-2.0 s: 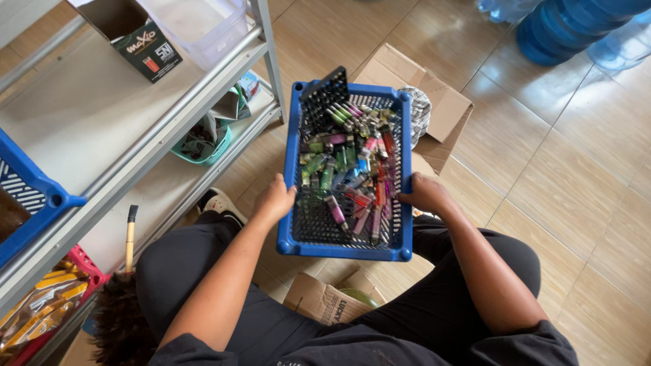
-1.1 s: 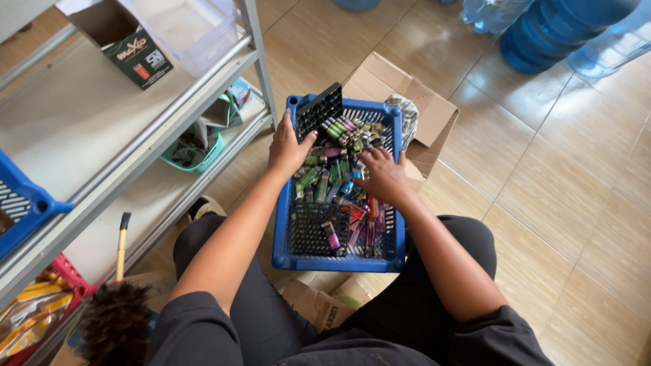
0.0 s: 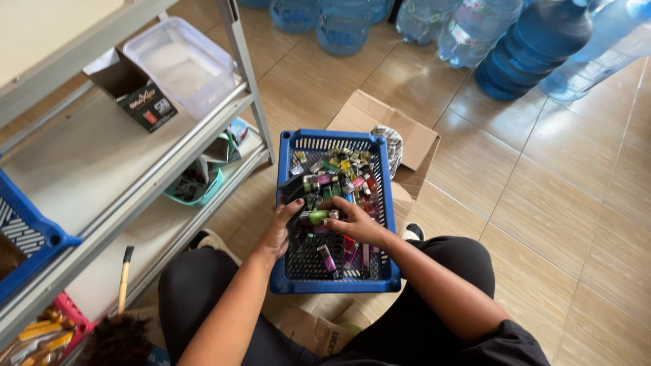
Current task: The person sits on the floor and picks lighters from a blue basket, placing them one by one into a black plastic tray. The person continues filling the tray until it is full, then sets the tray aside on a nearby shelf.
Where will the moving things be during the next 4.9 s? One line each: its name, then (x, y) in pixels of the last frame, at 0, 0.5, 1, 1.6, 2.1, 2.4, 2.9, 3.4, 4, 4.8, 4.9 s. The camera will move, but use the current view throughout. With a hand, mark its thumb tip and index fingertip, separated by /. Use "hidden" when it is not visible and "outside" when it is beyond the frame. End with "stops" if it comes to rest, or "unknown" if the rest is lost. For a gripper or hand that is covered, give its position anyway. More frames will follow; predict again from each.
black plastic grid tray: (296, 203) (298, 209) (306, 197) (278, 183) (280, 177) (298, 184) (305, 184) (309, 186) (267, 167) (268, 174) (268, 174)
bunch of green lighters: (321, 217) (321, 216) (318, 213) (302, 222) (319, 220) stops
bunch of purple lighters: (320, 181) (315, 183) (311, 187) (305, 193) (305, 193) (320, 205) (322, 211) (323, 208) (337, 191) hidden hidden
left hand: (300, 202)/(302, 186) (298, 199)/(310, 194) (303, 205)/(300, 201) (281, 193)/(280, 191) (283, 190)/(282, 189) (295, 195)/(295, 193) (308, 201)/(297, 185) (316, 201)/(317, 191) (270, 184)/(273, 174) (263, 186)/(268, 181) (263, 185)/(268, 181)
right hand: (324, 224)/(319, 206) (322, 228)/(315, 209) (317, 222)/(317, 205) (326, 229)/(312, 212) (349, 207)/(339, 190) (325, 215)/(323, 192) (323, 215)/(323, 201) (326, 214)/(321, 201) (343, 194)/(338, 184) (366, 187)/(361, 175) (367, 185)/(363, 173)

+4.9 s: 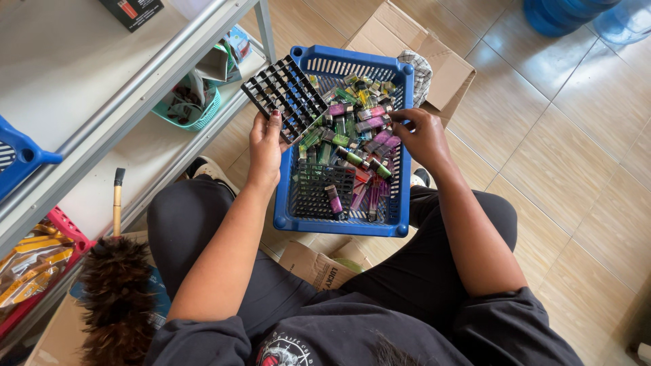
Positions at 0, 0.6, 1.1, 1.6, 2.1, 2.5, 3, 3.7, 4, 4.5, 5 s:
black plastic grid tray: (285, 99) (289, 102) (300, 110) (317, 124) (330, 136) (331, 142) (333, 144) (337, 143) (336, 145) (328, 137) (316, 128)
purple lighter: (371, 123) (371, 123) (371, 124) (377, 112) (384, 108) (380, 113) (382, 109) (381, 113) (379, 113) (370, 106) (350, 93)
left hand: (275, 113)/(281, 109) (278, 116)/(285, 112) (282, 118)/(291, 117) (290, 128)/(298, 121) (296, 131)/(305, 127) (301, 131)/(306, 122) (301, 131)/(309, 122) (307, 132)/(311, 121) (307, 132)/(311, 123) (292, 124)/(300, 119) (280, 122)/(290, 119)
right hand: (394, 127)/(391, 113) (398, 124)/(394, 115) (388, 124)/(382, 113) (383, 119)/(382, 108) (389, 111)/(393, 99) (387, 120)/(389, 106) (383, 112)/(385, 100) (403, 99)/(367, 104) (395, 101)/(368, 110) (403, 101)/(379, 98) (388, 148)/(388, 133)

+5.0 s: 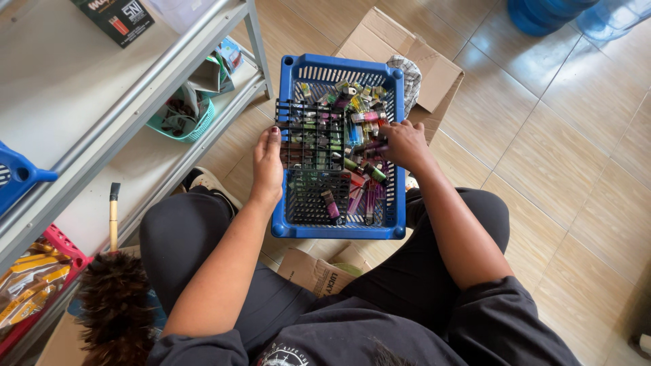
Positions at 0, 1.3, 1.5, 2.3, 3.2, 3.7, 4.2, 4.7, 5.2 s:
black plastic grid tray: (310, 135) (319, 141) (323, 149) (325, 147) (328, 152) (328, 150) (330, 148) (331, 163) (327, 164)
purple lighter: (343, 100) (351, 109) (356, 114) (359, 112) (363, 117) (362, 119) (365, 117) (359, 121) (350, 118)
purple lighter: (378, 145) (385, 114) (372, 118) (365, 117) (369, 121) (368, 122) (370, 119) (365, 123) (354, 121)
left hand: (274, 131)/(284, 127) (284, 135)/(294, 133) (289, 137)/(298, 138) (292, 139)/(302, 140) (296, 140)/(306, 140) (297, 139)/(306, 140) (298, 140)/(305, 136) (321, 151)/(326, 151) (316, 149)/(322, 149)
right hand: (382, 152)/(382, 137) (393, 121)/(391, 110) (378, 125)/(382, 111) (366, 125)/(373, 111) (380, 109)/(357, 117) (378, 112)/(354, 115) (362, 127)/(389, 120) (357, 132)/(368, 126) (345, 141)/(357, 131)

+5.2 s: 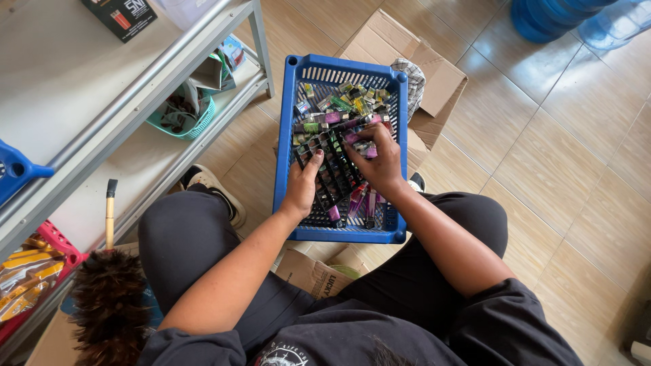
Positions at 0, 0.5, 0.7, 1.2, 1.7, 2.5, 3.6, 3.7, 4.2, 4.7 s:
black plastic grid tray: (330, 168) (326, 163) (331, 163) (329, 162) (332, 162) (335, 166) (308, 142) (309, 143) (320, 152) (325, 160)
purple lighter: (354, 122) (342, 118) (345, 116) (352, 120) (354, 121) (358, 128) (314, 88) (314, 89) (331, 102) (342, 113)
purple lighter: (358, 125) (346, 121) (349, 119) (356, 123) (357, 125) (361, 131) (319, 91) (318, 92) (335, 105) (346, 115)
purple lighter: (362, 139) (381, 124) (372, 123) (366, 128) (364, 128) (365, 134) (323, 95) (322, 96) (338, 109) (349, 118)
purple lighter: (334, 212) (334, 212) (334, 212) (334, 212) (334, 212) (334, 212) (332, 198) (344, 179) (378, 126) (370, 129)
left hand: (319, 152)/(325, 152) (309, 145)/(314, 144) (300, 138)/(312, 132) (290, 134)/(316, 136) (295, 136)/(317, 133) (299, 141)/(317, 132) (256, 125)/(285, 118) (256, 126)/(284, 118) (273, 130)/(303, 129) (282, 133)/(304, 134)
right hand: (349, 145)/(361, 135) (382, 131)/(388, 115) (379, 129)/(382, 114) (373, 134)/(366, 120) (372, 125)/(380, 107) (374, 124)/(349, 125) (329, 209)/(338, 194) (341, 192)/(345, 183) (384, 135)/(381, 117) (375, 139)/(378, 123)

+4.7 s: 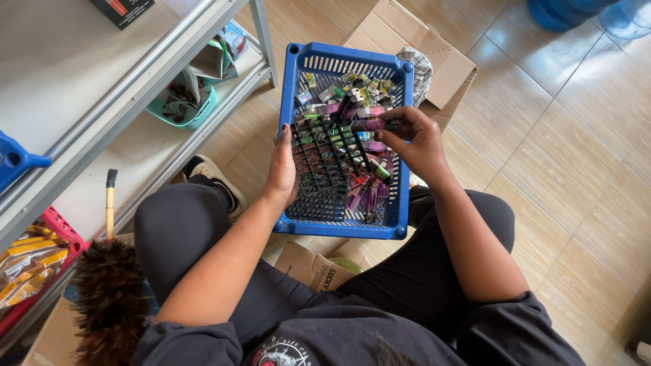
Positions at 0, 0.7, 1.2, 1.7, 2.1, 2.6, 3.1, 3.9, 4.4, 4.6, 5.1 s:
black plastic grid tray: (328, 155) (331, 155) (330, 156) (335, 158) (335, 160) (332, 156) (335, 160) (335, 159) (309, 135) (296, 130) (305, 135)
purple lighter: (346, 106) (352, 110) (350, 109) (360, 117) (358, 117) (356, 114) (361, 119) (362, 120) (322, 83) (305, 72) (318, 80)
purple lighter: (350, 109) (355, 113) (354, 112) (363, 120) (361, 120) (359, 117) (364, 122) (366, 124) (326, 88) (309, 76) (322, 84)
purple lighter: (353, 112) (358, 116) (357, 115) (365, 123) (363, 123) (362, 121) (366, 126) (368, 128) (329, 92) (312, 81) (326, 89)
purple lighter: (374, 125) (376, 124) (376, 123) (373, 125) (370, 126) (372, 125) (369, 130) (369, 133) (332, 98) (315, 86) (327, 94)
left hand: (283, 127)/(306, 127) (289, 129)/(310, 123) (287, 126)/(315, 124) (297, 132)/(310, 122) (296, 134)/(311, 127) (293, 131)/(309, 123) (299, 134)/(317, 127) (298, 134)/(317, 128) (256, 115)/(284, 103) (239, 112)/(268, 101) (251, 115)/(281, 105)
right hand: (379, 134)/(382, 117) (374, 134)/(379, 114) (378, 131)/(381, 112) (371, 129)/(383, 122) (365, 133)/(378, 123) (391, 115)/(375, 116) (383, 123)/(366, 111) (373, 133)/(353, 116) (382, 136)/(382, 122) (389, 141)/(387, 133) (386, 151)/(393, 140)

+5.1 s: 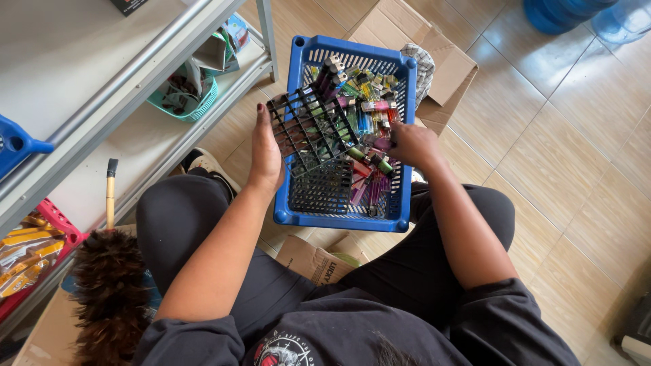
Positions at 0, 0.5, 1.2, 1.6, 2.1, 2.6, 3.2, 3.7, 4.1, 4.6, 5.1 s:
black plastic grid tray: (310, 129) (331, 147) (335, 149) (336, 150) (338, 153) (333, 148) (332, 146) (335, 150) (337, 151) stops
purple lighter: (325, 74) (353, 100) (359, 107) (360, 108) (362, 110) (354, 105) (351, 101) (356, 106) (358, 108) (361, 111) (365, 111)
purple lighter: (330, 78) (356, 104) (361, 111) (363, 112) (365, 114) (357, 109) (354, 105) (359, 110) (361, 112) (364, 115) (367, 115)
purple lighter: (333, 83) (358, 108) (363, 116) (364, 117) (367, 119) (360, 113) (356, 109) (361, 115) (362, 116) (366, 119) (369, 119)
purple lighter: (336, 87) (360, 112) (365, 120) (366, 121) (369, 123) (362, 117) (358, 113) (362, 119) (364, 120) (368, 123) (371, 123)
purple lighter: (384, 142) (377, 121) (376, 123) (371, 126) (372, 128) (372, 124) (380, 120) (372, 122) (372, 123) stops
left hand: (259, 107)/(288, 99) (286, 119)/(305, 113) (296, 127)/(306, 120) (297, 127)/(308, 118) (298, 127)/(307, 119) (295, 124)/(307, 119) (290, 120)/(307, 115) (295, 123)/(307, 117) (297, 124)/(310, 118) (300, 127)/(309, 118) (303, 128)/(316, 120)
right hand: (388, 148)/(396, 138) (392, 125)/(393, 114) (379, 127)/(382, 119) (384, 121)/(372, 115) (385, 116)/(358, 124) (379, 118)/(383, 117) (387, 125)/(395, 107) (378, 129)/(379, 117) (382, 119)/(383, 109) (382, 116)/(355, 122) (378, 120)/(370, 112)

